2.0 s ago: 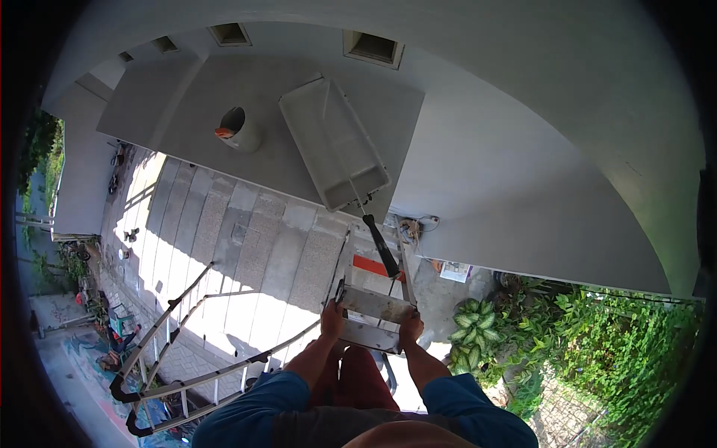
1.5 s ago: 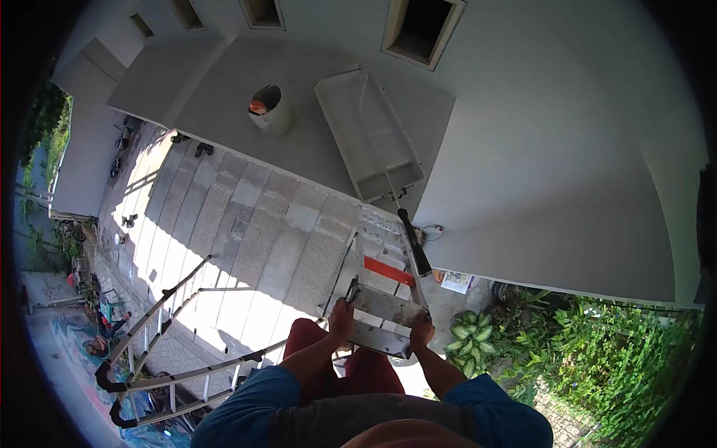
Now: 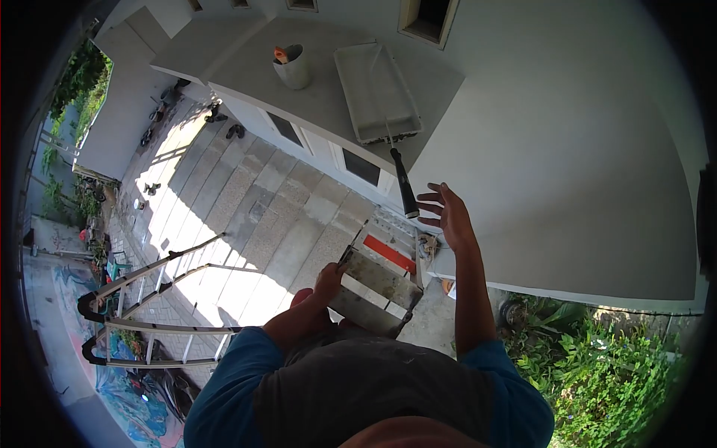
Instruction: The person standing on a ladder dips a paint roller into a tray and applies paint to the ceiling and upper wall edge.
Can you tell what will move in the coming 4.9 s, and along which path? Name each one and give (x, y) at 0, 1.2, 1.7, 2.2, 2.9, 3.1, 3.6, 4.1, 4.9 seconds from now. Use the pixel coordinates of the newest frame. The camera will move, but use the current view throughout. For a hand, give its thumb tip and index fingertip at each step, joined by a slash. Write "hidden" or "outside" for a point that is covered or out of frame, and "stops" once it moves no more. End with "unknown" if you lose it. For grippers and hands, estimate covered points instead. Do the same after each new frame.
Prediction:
long paint roller with black handle: (391, 139) (405, 172) (401, 166) (405, 162) (411, 186) (412, 195) (419, 213) (421, 209) (430, 221)
left hand: (345, 266)/(339, 272) (347, 266)/(341, 269) (362, 264)/(360, 245) (366, 263)/(366, 254) stops
right hand: (448, 183)/(432, 185) (415, 237)/(411, 229) (416, 228)/(412, 225) (420, 221)/(415, 214) (427, 258)/(422, 245) (431, 273)/(426, 270) (438, 299)/(431, 286) (441, 286)/(435, 272) (452, 301)/(451, 273)

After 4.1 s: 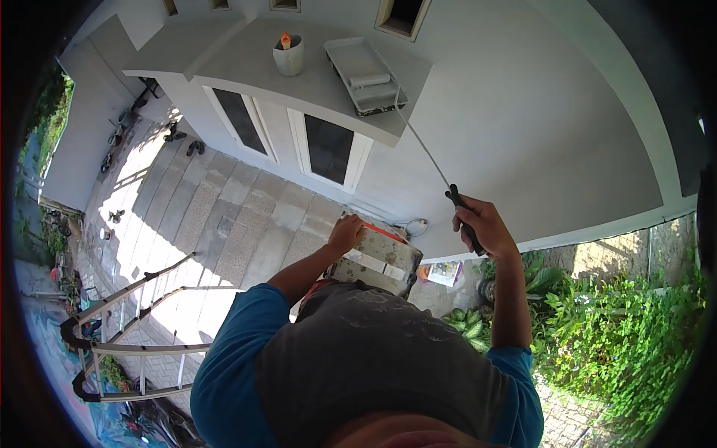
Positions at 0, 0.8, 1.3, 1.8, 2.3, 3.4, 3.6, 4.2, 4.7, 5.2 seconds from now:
long paint roller with black handle: (428, 152) (437, 161) (429, 145) (432, 153) (431, 163) (537, 268) (565, 291) (684, 291) (694, 171) (692, 155)
right hand: (459, 208)/(449, 201) (470, 219)/(462, 200) (456, 192)/(450, 176) (461, 206)/(453, 192) (447, 229)/(446, 206) (478, 347)/(489, 337) (498, 363)/(510, 352) (642, 344)/(644, 336) (685, 188)/(679, 194) (690, 152)/(686, 161)

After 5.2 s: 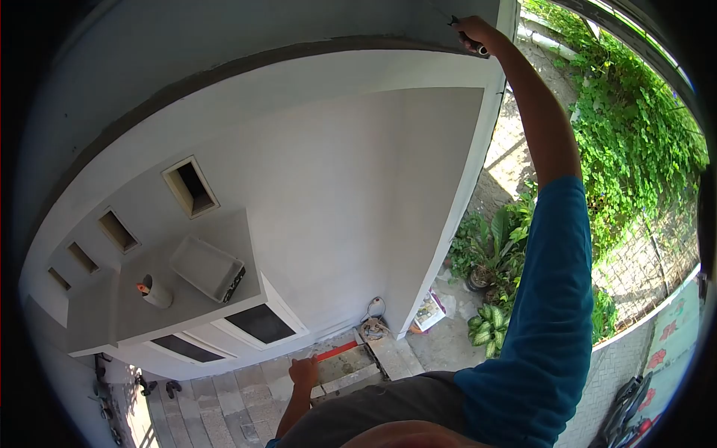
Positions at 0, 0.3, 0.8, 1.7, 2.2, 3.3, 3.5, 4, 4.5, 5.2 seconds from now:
long paint roller with black handle: (453, 21) (455, 12) (457, 12) (457, 1) (456, 35) outside (436, 21) outside (444, 34) (457, 9)
left hand: (315, 356)/(309, 366) (315, 356)/(309, 367) (321, 352)/(314, 360) (355, 345)/(352, 347) stops
right hand: (450, 22)/(455, 33) (458, 11)/(468, 24) (455, 11)/(459, 20) (457, 4)/(464, 15) (475, 44)/(479, 51) outside/(440, 4) (449, 31)/(455, 38) outside/(442, 6) (465, 44)/(471, 53) (463, 9)/(471, 20)

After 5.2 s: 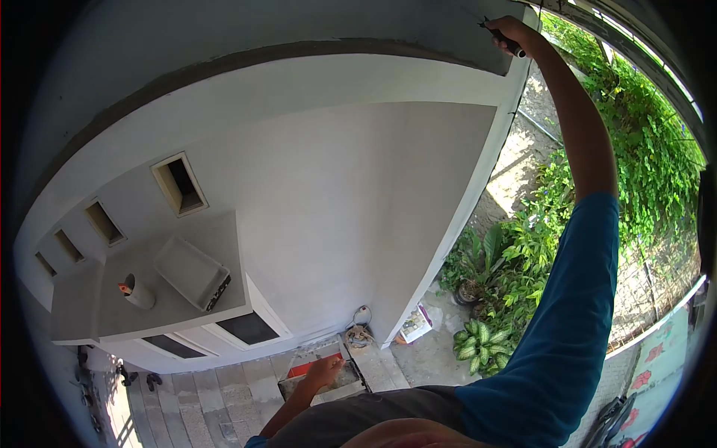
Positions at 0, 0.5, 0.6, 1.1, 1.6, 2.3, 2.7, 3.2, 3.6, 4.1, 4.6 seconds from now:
long paint roller with black handle: (479, 20) (487, 24) (478, 29) (465, 35) (477, 9) (485, 14) (474, 44) (473, 10) (472, 49) (468, 10) (463, 43)
right hand: (486, 21)/(493, 34) (500, 35)/(504, 31) (491, 39)/(491, 35) (490, 60)/(487, 56) (477, 15)/(476, 1) (487, 20)/(483, 5) (499, 65)/(494, 48) (475, 15)/(475, 8) (499, 68)/(493, 52) (469, 16)/(466, 3) (491, 63)/(485, 49)

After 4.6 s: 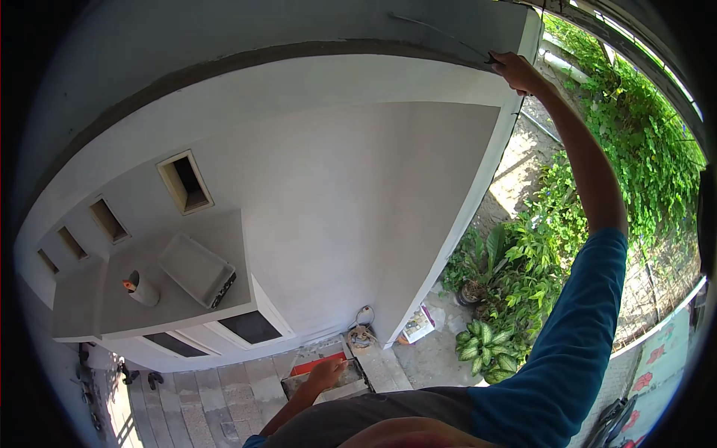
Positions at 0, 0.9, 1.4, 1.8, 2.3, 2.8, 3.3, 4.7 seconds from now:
long paint roller with black handle: (467, 45) (461, 39) (451, 24) (451, 19) (443, 28) (446, 19) (463, 32) (470, 48)
right hand: (494, 64)/(488, 51) (490, 61)/(485, 47) (464, 38)/(462, 25) (465, 32)/(465, 29) (471, 42)/(466, 32) (464, 33)/(461, 21) (492, 56)/(488, 41) (495, 74)/(492, 59)

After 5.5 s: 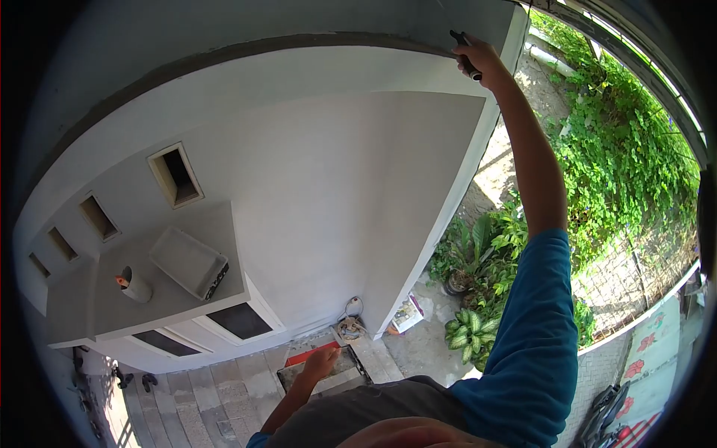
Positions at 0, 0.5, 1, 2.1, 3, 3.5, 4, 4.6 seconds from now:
long paint roller with black handle: (450, 26) (434, 13) (448, 12) outside hidden hidden outside outside
right hand: (453, 47)/(455, 45) (433, 24)/(436, 27) (448, 17)/(453, 22) (503, 1)/(509, 4) unknown

